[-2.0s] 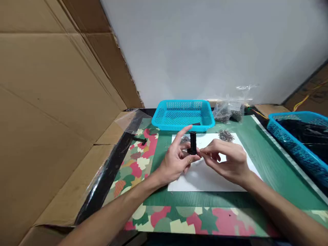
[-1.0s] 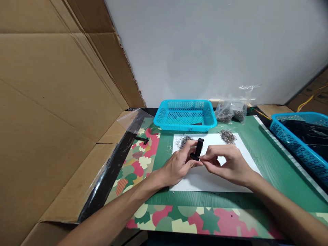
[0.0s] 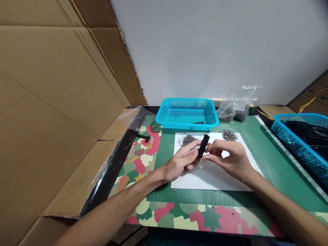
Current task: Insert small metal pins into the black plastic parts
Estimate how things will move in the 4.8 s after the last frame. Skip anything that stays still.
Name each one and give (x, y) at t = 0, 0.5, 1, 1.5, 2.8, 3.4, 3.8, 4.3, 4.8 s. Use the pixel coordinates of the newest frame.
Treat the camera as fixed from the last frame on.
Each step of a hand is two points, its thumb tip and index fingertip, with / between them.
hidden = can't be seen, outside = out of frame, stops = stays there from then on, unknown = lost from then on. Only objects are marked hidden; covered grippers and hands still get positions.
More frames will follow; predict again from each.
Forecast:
black T-shaped plastic part: (203, 146) (202, 149) (197, 139) (197, 137) (205, 144) (208, 150) (208, 148) (210, 152) (209, 152)
small clear plastic bag: hidden (201, 158) (207, 153) (210, 156) (206, 140) (201, 156) (201, 154) (203, 160) (204, 158)
left hand: (201, 149)/(208, 145) (202, 149)/(206, 143) (197, 142)/(194, 138) (196, 140)/(192, 137) (198, 142)/(197, 142) (201, 147)/(200, 146) (201, 146)/(201, 146) (202, 150)/(204, 148) (201, 149)/(202, 147)
right hand: (203, 158)/(209, 155) (208, 149)/(206, 151) (213, 150)/(215, 148) (219, 151)/(220, 151) (212, 138)/(213, 140) (210, 154)/(210, 154) (212, 148)/(211, 147) (211, 151)/(217, 151) (212, 149)/(215, 146)

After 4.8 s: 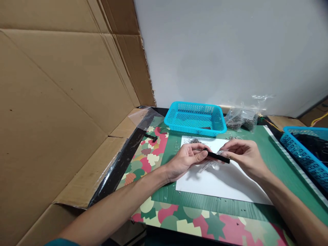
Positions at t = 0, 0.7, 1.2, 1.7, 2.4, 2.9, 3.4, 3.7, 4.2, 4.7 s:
black T-shaped plastic part: (217, 156) (216, 158) (219, 163) (219, 162) (215, 152) (213, 151) (214, 156) (215, 158) (213, 154) (216, 158)
small clear plastic bag: (212, 163) (211, 168) (214, 173) (210, 167) (212, 149) (216, 143) (218, 146) (216, 147) (213, 143) (216, 147)
left hand: (210, 153)/(210, 151) (210, 154)/(210, 154) (212, 159)/(213, 159) (212, 158)/(212, 157) (208, 151)/(207, 149) (206, 147)/(206, 148) (206, 151)/(208, 152) (207, 152)/(209, 152) (206, 149)/(208, 149) (210, 155)/(210, 153)
right hand: (220, 154)/(223, 152) (219, 161)/(215, 156) (218, 163)/(216, 162) (220, 162)/(223, 162) (222, 154)/(224, 153) (229, 142)/(230, 140) (228, 146)/(227, 145) (225, 148)/(224, 145) (226, 145)/(222, 141) (256, 129)/(250, 130)

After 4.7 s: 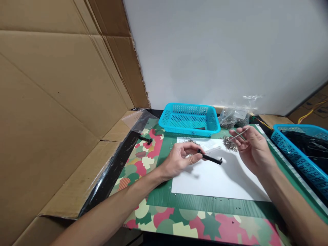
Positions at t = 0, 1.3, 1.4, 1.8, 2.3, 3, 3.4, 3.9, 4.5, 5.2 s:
black T-shaped plastic part: (211, 159) (214, 170) (214, 169) (211, 165) (210, 164) (209, 166) (210, 164) (211, 163) (209, 164) (211, 166)
small clear plastic bag: (210, 148) (207, 152) (207, 153) (206, 151) (207, 151) (207, 153) (206, 152) (205, 154) stops
thin metal rod tool: (238, 135) (217, 157) (221, 157) (209, 159) (208, 159) (209, 161) (211, 158) (214, 153) (205, 157) (207, 157)
left hand: (204, 156)/(205, 154) (209, 172)/(210, 168) (208, 171)/(210, 167) (205, 168)/(207, 161) (206, 167)/(207, 160) (206, 167)/(209, 160) (206, 166)/(208, 160) (207, 169)/(207, 164) (206, 167)/(209, 163) (206, 169)/(207, 165)
right hand: (247, 129)/(242, 130) (215, 150)/(216, 149) (214, 150)/(214, 151) (210, 161)/(207, 163) (210, 161)/(208, 165) (211, 161)/(207, 167) (212, 159)/(208, 167) (216, 152)/(210, 149) (207, 159)/(207, 157) (200, 150)/(194, 152)

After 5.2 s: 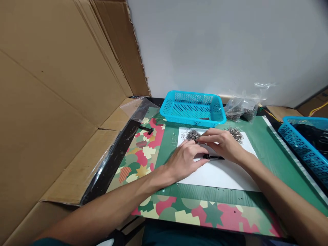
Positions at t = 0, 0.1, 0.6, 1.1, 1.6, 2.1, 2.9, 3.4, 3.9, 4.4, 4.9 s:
black T-shaped plastic part: (214, 157) (214, 157) (206, 156) (207, 156) (215, 153) (212, 141) (213, 140) (228, 184) (204, 138) (264, 145) hidden
small clear plastic bag: (205, 146) (205, 145) (205, 144) (206, 145) (209, 143) (201, 129) (207, 142) (175, 132) (144, 145) stops
thin metal rod tool: (211, 149) (211, 149) (213, 149) (213, 151) (234, 135) hidden hidden hidden hidden hidden hidden
left hand: (208, 161)/(209, 156) (208, 161)/(209, 155) (207, 160)/(209, 157) (205, 158)/(209, 156) (209, 157)/(209, 151) (203, 145)/(206, 140) (205, 143)/(205, 137) (219, 185)/(220, 177) (199, 139)/(196, 137) (222, 159)/(216, 147) (219, 162)/(217, 164)
right hand: (203, 141)/(196, 143) (205, 137)/(200, 138) (212, 146)/(214, 153) (212, 147)/(212, 152) (233, 130)/(229, 140) (225, 135)/(218, 140) (209, 144)/(206, 144) (182, 136)/(180, 135) (218, 150)/(215, 143) (275, 151)/(264, 145) outside

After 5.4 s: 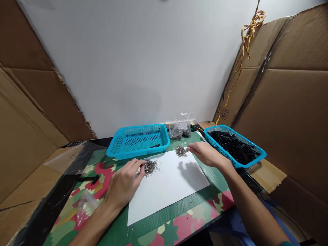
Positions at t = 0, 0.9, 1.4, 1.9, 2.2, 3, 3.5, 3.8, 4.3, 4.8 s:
black T-shaped plastic part: (155, 146) (155, 146) (158, 147) (157, 149) (158, 168) (162, 181) (151, 185) (148, 181) (158, 178) (164, 183)
left hand: (143, 167)/(145, 164) (160, 149)/(157, 142) (158, 150)/(158, 148) (159, 147)/(158, 140) (154, 165)/(156, 160) (166, 174)/(168, 172) (162, 168)/(168, 165) (161, 166)/(165, 168) (165, 178)/(167, 172) (164, 187)/(171, 183)
right hand: (188, 148)/(191, 156) (185, 161)/(183, 162) (185, 158)/(185, 160) (181, 152)/(183, 155) (175, 158)/(177, 162) (174, 165)/(176, 167) (171, 172)/(175, 174) (170, 172)/(174, 174) (169, 172)/(173, 175) (169, 175)/(176, 178)

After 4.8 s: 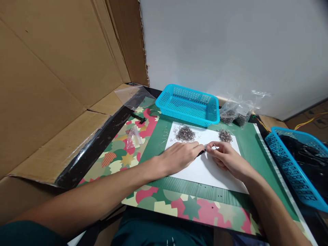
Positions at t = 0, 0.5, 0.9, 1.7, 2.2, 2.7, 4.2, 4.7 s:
black T-shaped plastic part: (200, 153) (200, 151) (200, 151) (201, 151) (201, 151) (198, 145) (197, 150) (200, 143)
left hand: (193, 154)/(201, 154) (196, 154)/(203, 150) (196, 154)/(202, 151) (193, 154)/(200, 152) (195, 154)/(205, 148) (199, 149)/(205, 143) (205, 147)/(202, 151) (202, 150)/(202, 142)
right hand: (205, 148)/(208, 154) (205, 145)/(207, 151) (204, 146)/(208, 151) (206, 146)/(208, 151) (207, 146)/(205, 150) (211, 145)/(208, 147) (206, 151)/(203, 150) (209, 145)/(213, 149)

